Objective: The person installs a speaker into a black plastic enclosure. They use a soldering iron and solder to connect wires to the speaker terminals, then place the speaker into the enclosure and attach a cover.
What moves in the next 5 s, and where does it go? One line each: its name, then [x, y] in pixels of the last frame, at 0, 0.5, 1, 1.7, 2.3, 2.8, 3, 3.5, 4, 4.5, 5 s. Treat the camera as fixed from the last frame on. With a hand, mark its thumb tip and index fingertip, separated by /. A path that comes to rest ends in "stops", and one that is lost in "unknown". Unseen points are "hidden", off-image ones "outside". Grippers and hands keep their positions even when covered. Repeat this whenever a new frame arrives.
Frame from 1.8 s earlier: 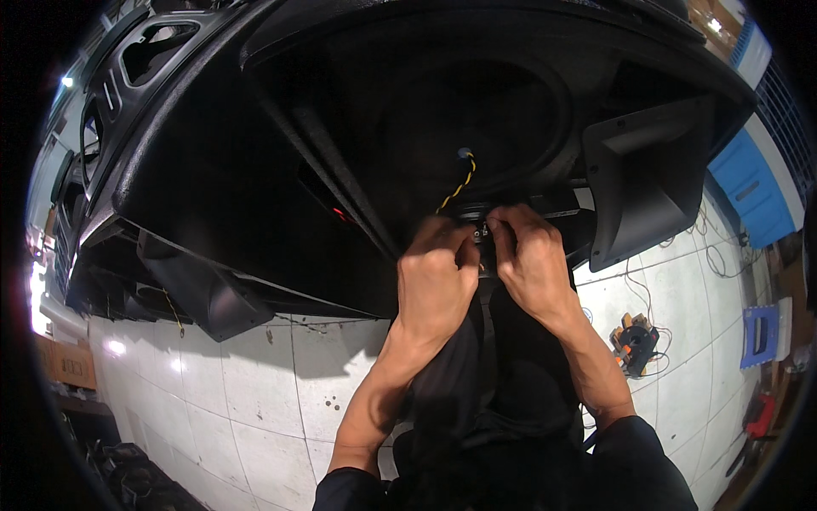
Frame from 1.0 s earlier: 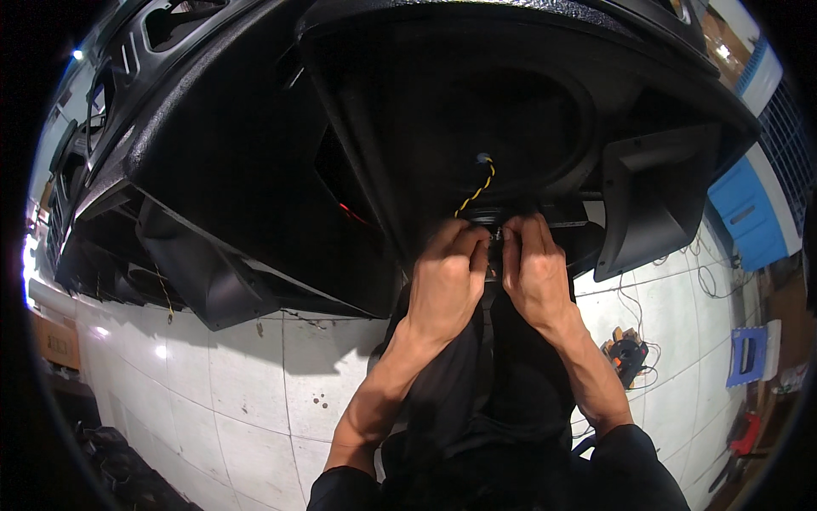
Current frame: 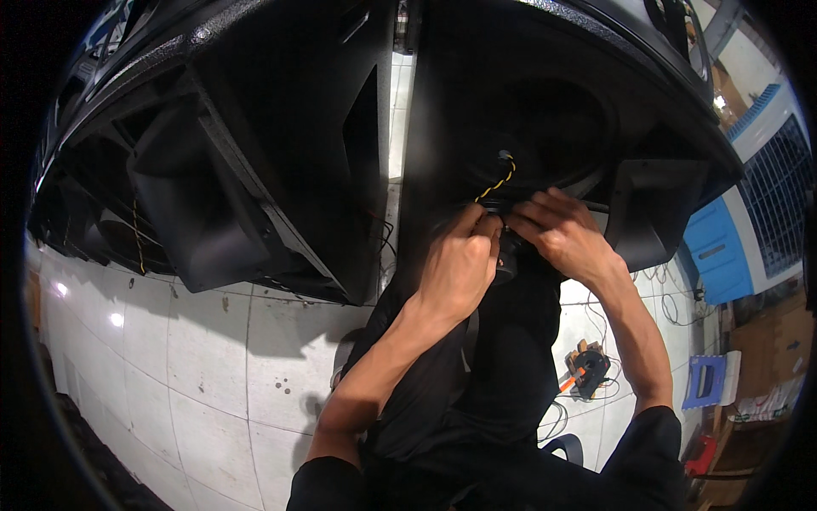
right hand: [530, 233]/[514, 219] [528, 223]/[514, 218] [525, 218]/[515, 221] [514, 210]/[514, 235] [535, 227]/[512, 219] [530, 224]/[511, 216] [530, 222]/[519, 216] [518, 229]/[514, 223] [520, 233]/[521, 224] [505, 224]/[508, 235] [536, 227]/[528, 224]

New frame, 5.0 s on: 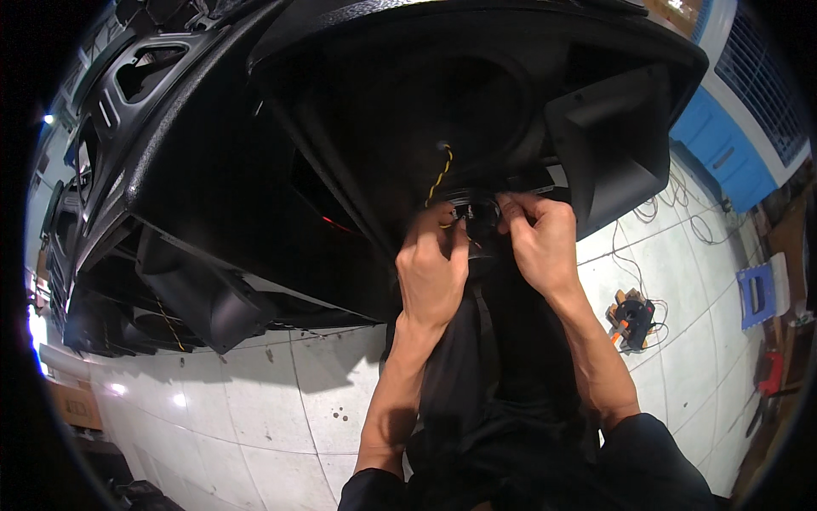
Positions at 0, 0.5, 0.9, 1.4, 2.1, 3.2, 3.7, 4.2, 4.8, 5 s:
small round black speaker driver: [477, 233] [471, 243] [469, 244] [467, 244] [467, 244] [463, 243] [465, 242] [461, 244] stops
yellow and black twisted wire: [439, 180] [436, 181] [439, 179] [444, 176] [453, 187] [470, 183] [474, 180] [466, 181] [456, 181] [457, 179]
left hand: [458, 228]/[448, 210] [450, 228]/[447, 216] [457, 227]/[461, 211] [460, 217]/[466, 190] [449, 236]/[448, 228] [446, 227]/[442, 213] [451, 229]/[445, 215] [436, 224]/[438, 215] stops
right hand: [503, 201]/[498, 200] [474, 210]/[468, 212] [477, 204]/[472, 199] [479, 237]/[478, 226] [470, 253]/[462, 247] [475, 211]/[475, 202] [476, 207]/[479, 203] [469, 210]/[468, 200] [464, 211]/[474, 214] [466, 210]/[477, 213]

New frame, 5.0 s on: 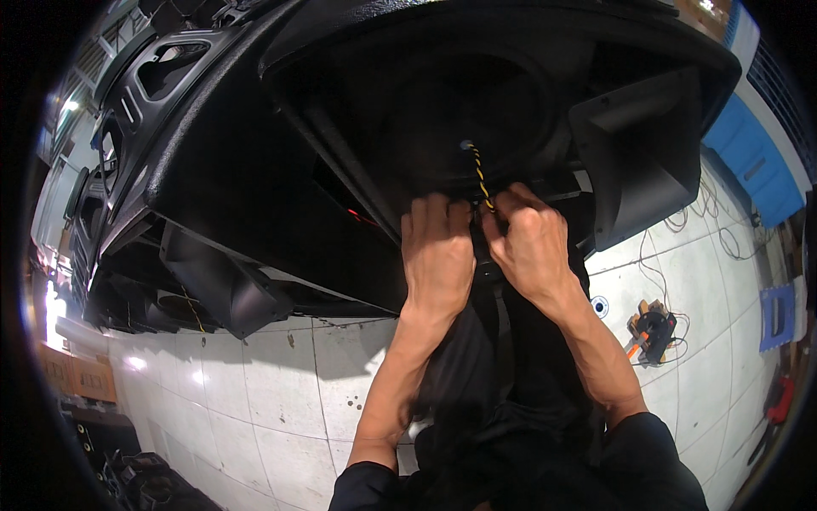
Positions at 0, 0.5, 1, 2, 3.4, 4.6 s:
right hand: [490, 212]/[501, 216] [493, 223]/[500, 220] [490, 226]/[491, 218] [493, 231]/[493, 220] [490, 221]/[491, 213] [488, 220]/[491, 214]

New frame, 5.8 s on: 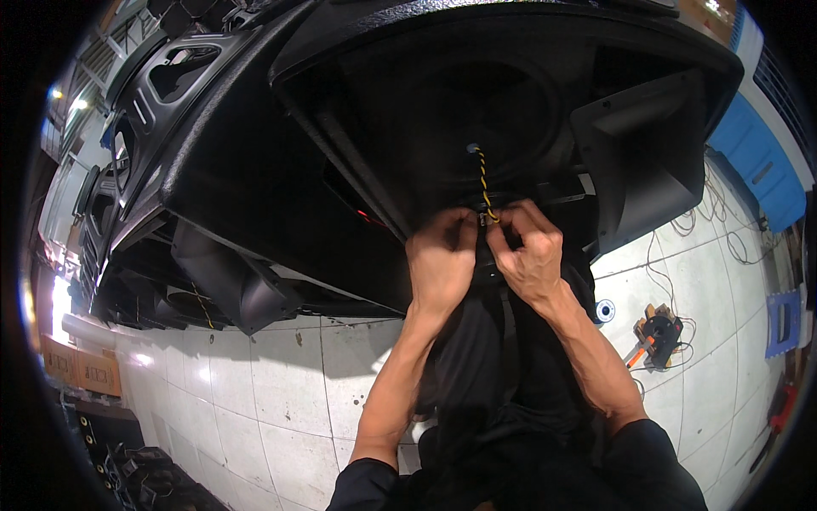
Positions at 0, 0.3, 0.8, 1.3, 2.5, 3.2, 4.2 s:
left hand: [469, 220]/[466, 213] [463, 234]/[474, 213] [467, 227]/[470, 216] [471, 221]/[466, 215] [458, 229]/[475, 211] [465, 226]/[479, 213] [467, 208]/[477, 195]

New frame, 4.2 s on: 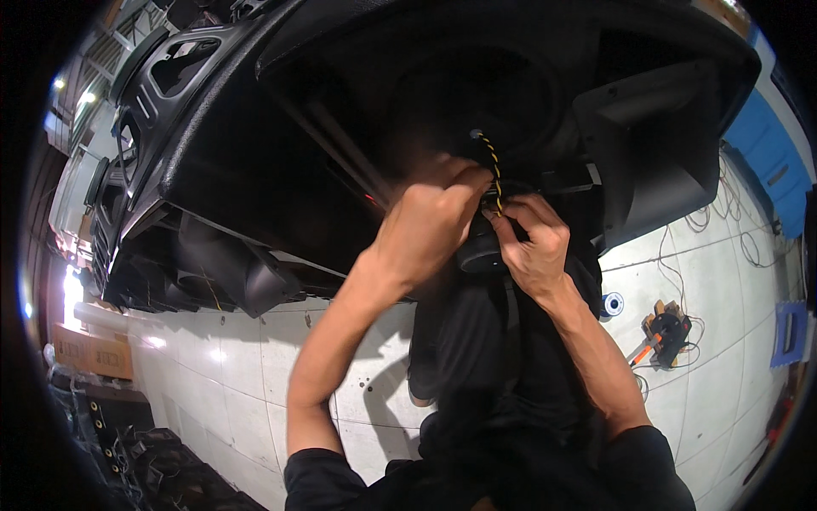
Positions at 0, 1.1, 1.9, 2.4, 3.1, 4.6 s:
left hand: [470, 194]/[481, 182] [487, 197]/[479, 218] [479, 213]/[490, 199] [477, 212]/[494, 194] [482, 199]/[492, 189] [471, 212]/[488, 191]

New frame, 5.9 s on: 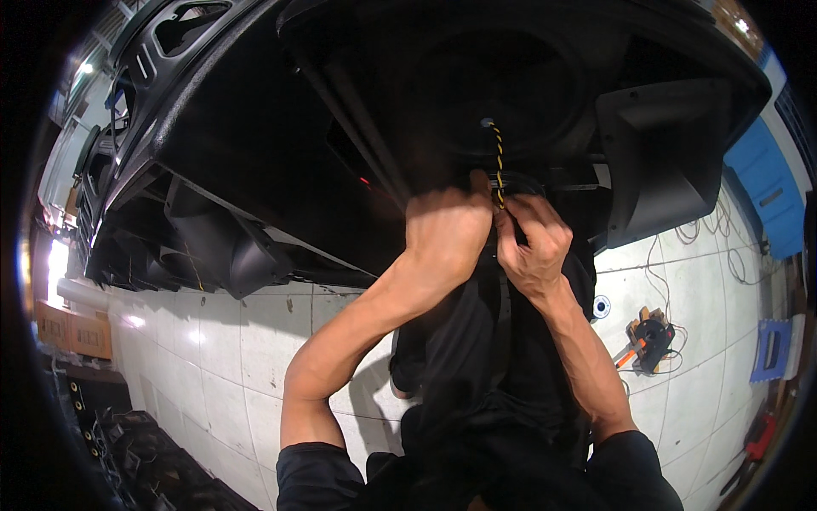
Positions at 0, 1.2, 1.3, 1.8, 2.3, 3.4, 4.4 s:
blue spool of solder: [600, 307] [600, 307] [600, 307] [600, 307] [600, 307] [599, 301] [454, 356]
left hand: [474, 213]/[472, 190] [466, 193]/[470, 182] [470, 194]/[472, 183] [467, 203]/[466, 188] [393, 273]/[392, 263] [423, 316]/[424, 303] [480, 361]/[490, 324]
right hand: [505, 211]/[506, 201] [501, 209]/[503, 197] [501, 208]/[505, 198] [501, 213]/[508, 194] [631, 300]/[636, 288] [602, 311]/[608, 293] [609, 333]/[606, 326]

